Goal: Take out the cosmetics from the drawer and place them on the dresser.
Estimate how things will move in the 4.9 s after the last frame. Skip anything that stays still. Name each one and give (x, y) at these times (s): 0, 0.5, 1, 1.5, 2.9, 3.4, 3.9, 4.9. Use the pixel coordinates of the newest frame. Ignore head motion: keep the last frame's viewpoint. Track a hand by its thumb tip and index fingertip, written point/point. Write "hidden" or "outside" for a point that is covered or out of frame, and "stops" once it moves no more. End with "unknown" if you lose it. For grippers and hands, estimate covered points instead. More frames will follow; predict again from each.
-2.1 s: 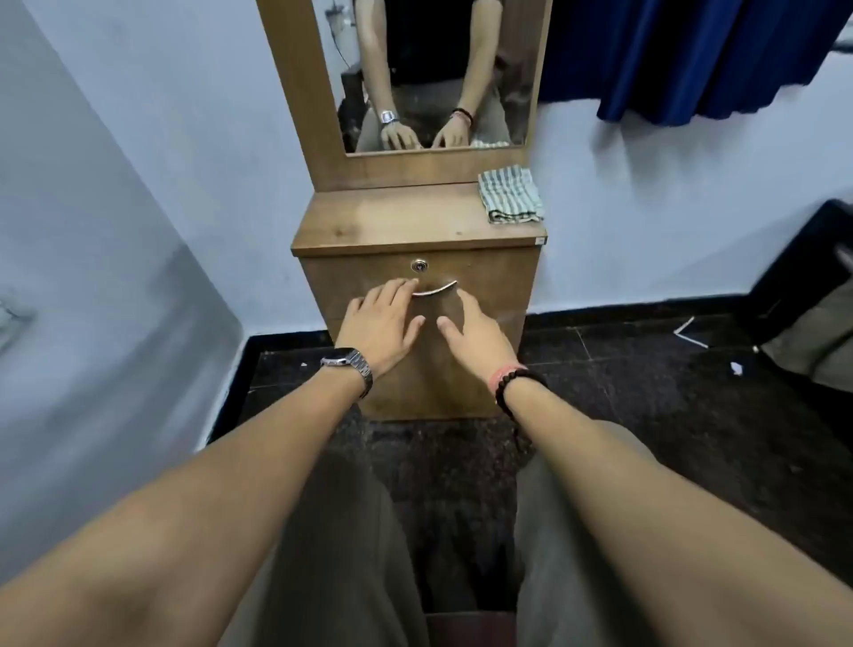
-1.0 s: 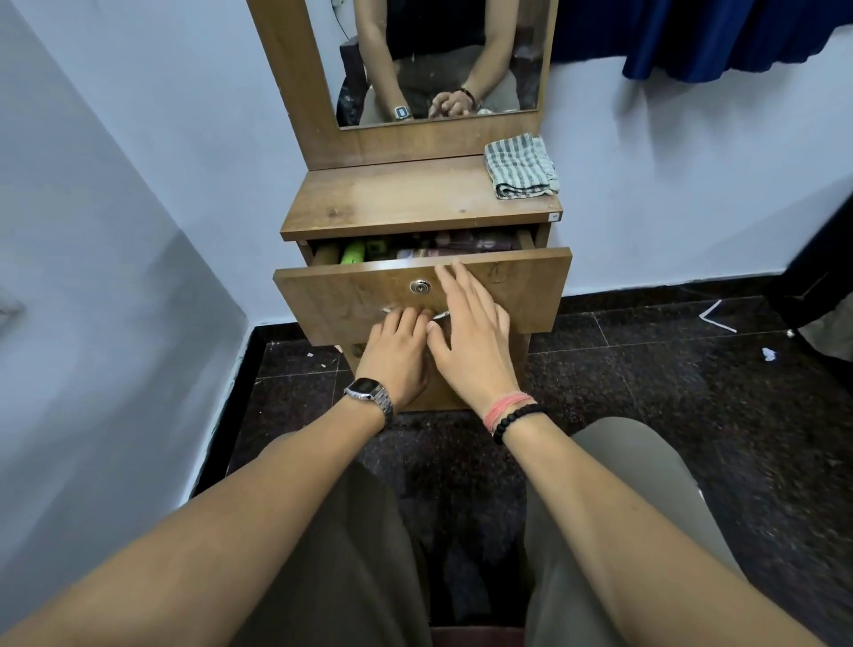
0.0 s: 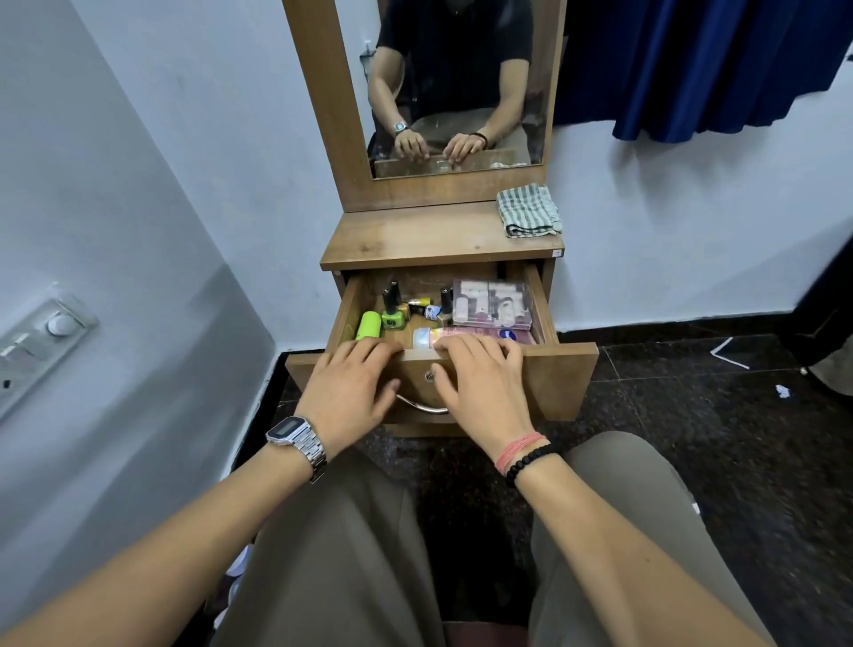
wooden dresser drawer: (440, 347) (441, 363) stops
clear plastic cosmetics case: (490, 303) (490, 303) (490, 303) (490, 303) (511, 321) (517, 311) (518, 298) (374, 228)
left hand: (395, 379)/(397, 343) (415, 390)/(399, 381) (419, 405)/(395, 393) (423, 392)/(400, 397) (472, 306)/(454, 307) (482, 291)/(464, 296) (483, 265)/(465, 277) (344, 214)/(344, 232)
right hand: (437, 363)/(439, 350) (430, 356)/(440, 372) (425, 364)/(436, 378) (438, 383)/(439, 388) (451, 364)/(444, 367) (451, 367)/(443, 370) (451, 370)/(444, 374) (444, 370)/(441, 376)

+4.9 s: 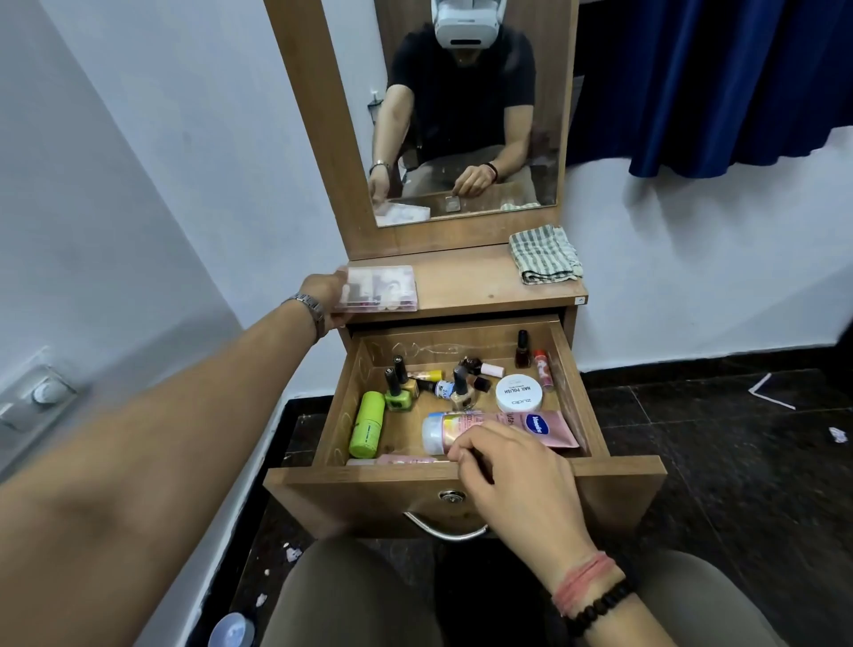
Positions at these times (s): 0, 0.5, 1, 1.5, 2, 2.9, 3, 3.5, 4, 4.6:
clear plastic cosmetics case: (377, 288) (380, 285) (380, 277) (381, 272) stops
pink Vaseline tube: (500, 428) (500, 428) (500, 428) (500, 428) (500, 428) (509, 428) (510, 425) (498, 401) (417, 268) (421, 262)
left hand: (348, 266)/(348, 284) (385, 307)/(359, 276) (373, 295)/(359, 270) (351, 285)/(354, 265) (390, 286)/(402, 273) (451, 440)/(458, 407) (450, 440)/(452, 416) (443, 426)/(441, 381) (387, 311)/(370, 278) (394, 285)/(378, 270)

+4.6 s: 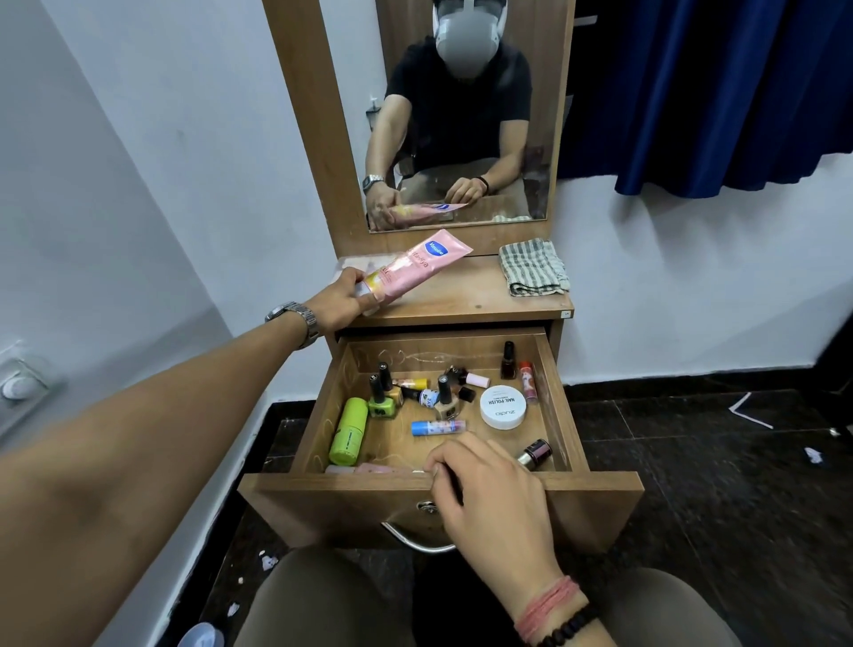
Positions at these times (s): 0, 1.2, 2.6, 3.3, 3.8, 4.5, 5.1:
pink Vaseline tube: (411, 269) (373, 296) (379, 298) stops
beige nail polish bottle: (445, 402) (445, 402) (445, 402) (452, 401) (452, 302) (429, 260) (420, 253)
left hand: (383, 292)/(367, 276) (328, 305)/(327, 277) (367, 403)/(383, 391) (451, 384)/(456, 375) (439, 276)/(450, 268) (419, 233)/(431, 231) (416, 229)/(427, 222)
right hand: (441, 468)/(435, 478) (439, 471)/(436, 481) (440, 472)/(435, 481) (435, 470)/(432, 478) (423, 469)/(423, 476) (406, 475)/(418, 467) (409, 482)/(424, 489)

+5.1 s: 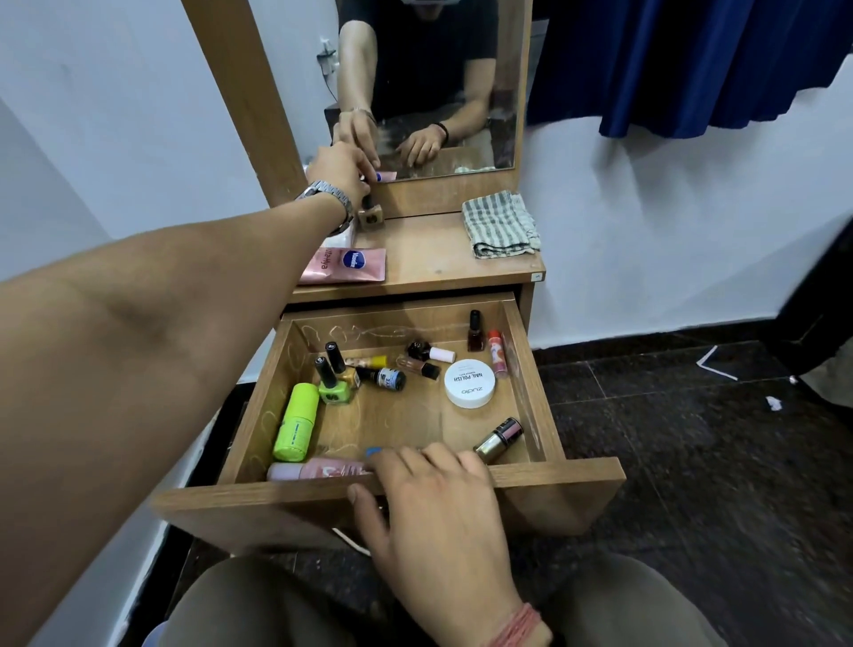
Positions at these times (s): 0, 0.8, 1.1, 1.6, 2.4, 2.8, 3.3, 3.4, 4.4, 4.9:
yellow nail polish bottle: (344, 372) (344, 372) (344, 372) (344, 372) (341, 372) (349, 362) (381, 240) (381, 221) (365, 218) (349, 220)
left hand: (362, 182)/(375, 174) (365, 183)/(378, 173) (366, 229)/(383, 229) (410, 415)/(412, 419) (423, 412)/(410, 428) (405, 416)/(392, 425) (408, 421)/(399, 433) stops
right hand: (353, 490)/(375, 492) (351, 487)/(371, 486) (350, 484)/(367, 472) (421, 399)/(391, 382) (345, 363)/(319, 346) (352, 340)/(341, 330) (379, 205)/(375, 191) (382, 190)/(377, 177) (367, 185)/(356, 179) (330, 172)/(326, 166)

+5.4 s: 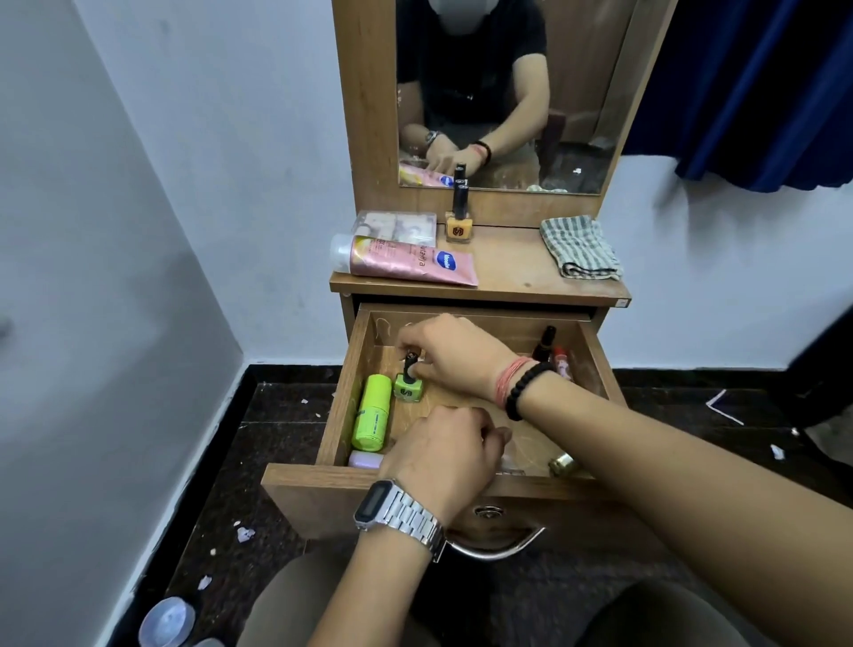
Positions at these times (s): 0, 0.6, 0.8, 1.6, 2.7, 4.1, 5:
green nail polish bottle: (408, 384) (457, 277) (475, 230) (457, 234) stops
black nail polish bottle with blue label: (455, 379) (455, 379) (455, 379) (455, 379) (455, 379) (506, 226) (488, 223)
right hand: (413, 369)/(402, 357) (473, 239)/(465, 225) (490, 189)/(478, 177) (467, 199)/(455, 194) (457, 358)/(441, 355) (504, 225)/(508, 210) (499, 212)/(508, 199)

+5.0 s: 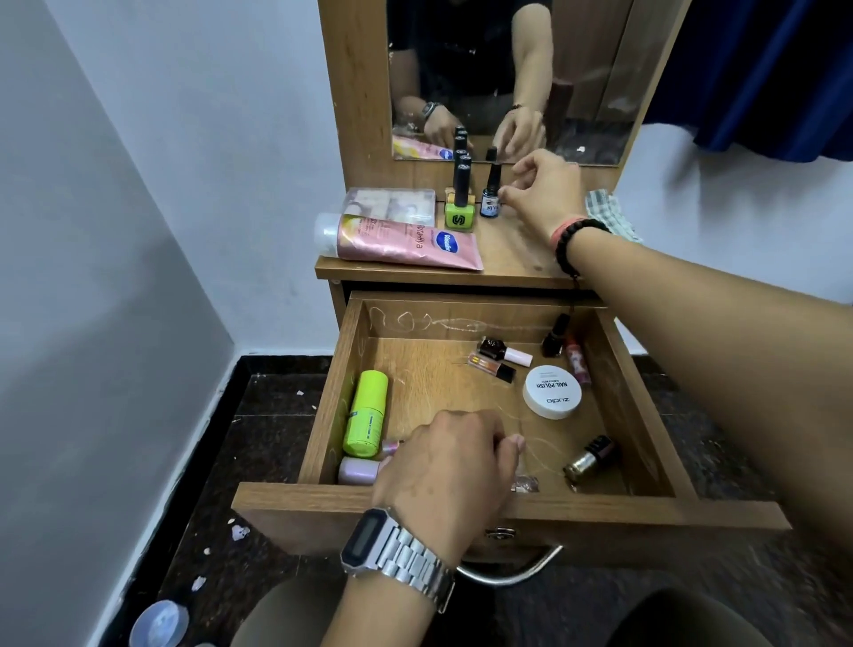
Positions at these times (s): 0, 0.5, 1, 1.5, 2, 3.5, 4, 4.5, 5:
dark red nail polish bottle: (554, 337) (554, 341) (554, 344) (551, 356) (561, 272) (515, 199) stops
left hand: (528, 427)/(499, 449) (520, 428)/(493, 456) (520, 428)/(494, 455) (522, 430)/(495, 457) (518, 429)/(493, 458) (525, 433)/(493, 453) (520, 430)/(493, 460) (488, 436)/(474, 458) (518, 365)/(529, 357)
right hand: (504, 186)/(514, 171) (539, 333)/(560, 351) (578, 337)/(564, 316) (565, 347)/(559, 341) (574, 264)/(578, 241) (534, 181)/(522, 157) (561, 277)/(546, 266) (526, 446)/(520, 455) (539, 438)/(534, 444)

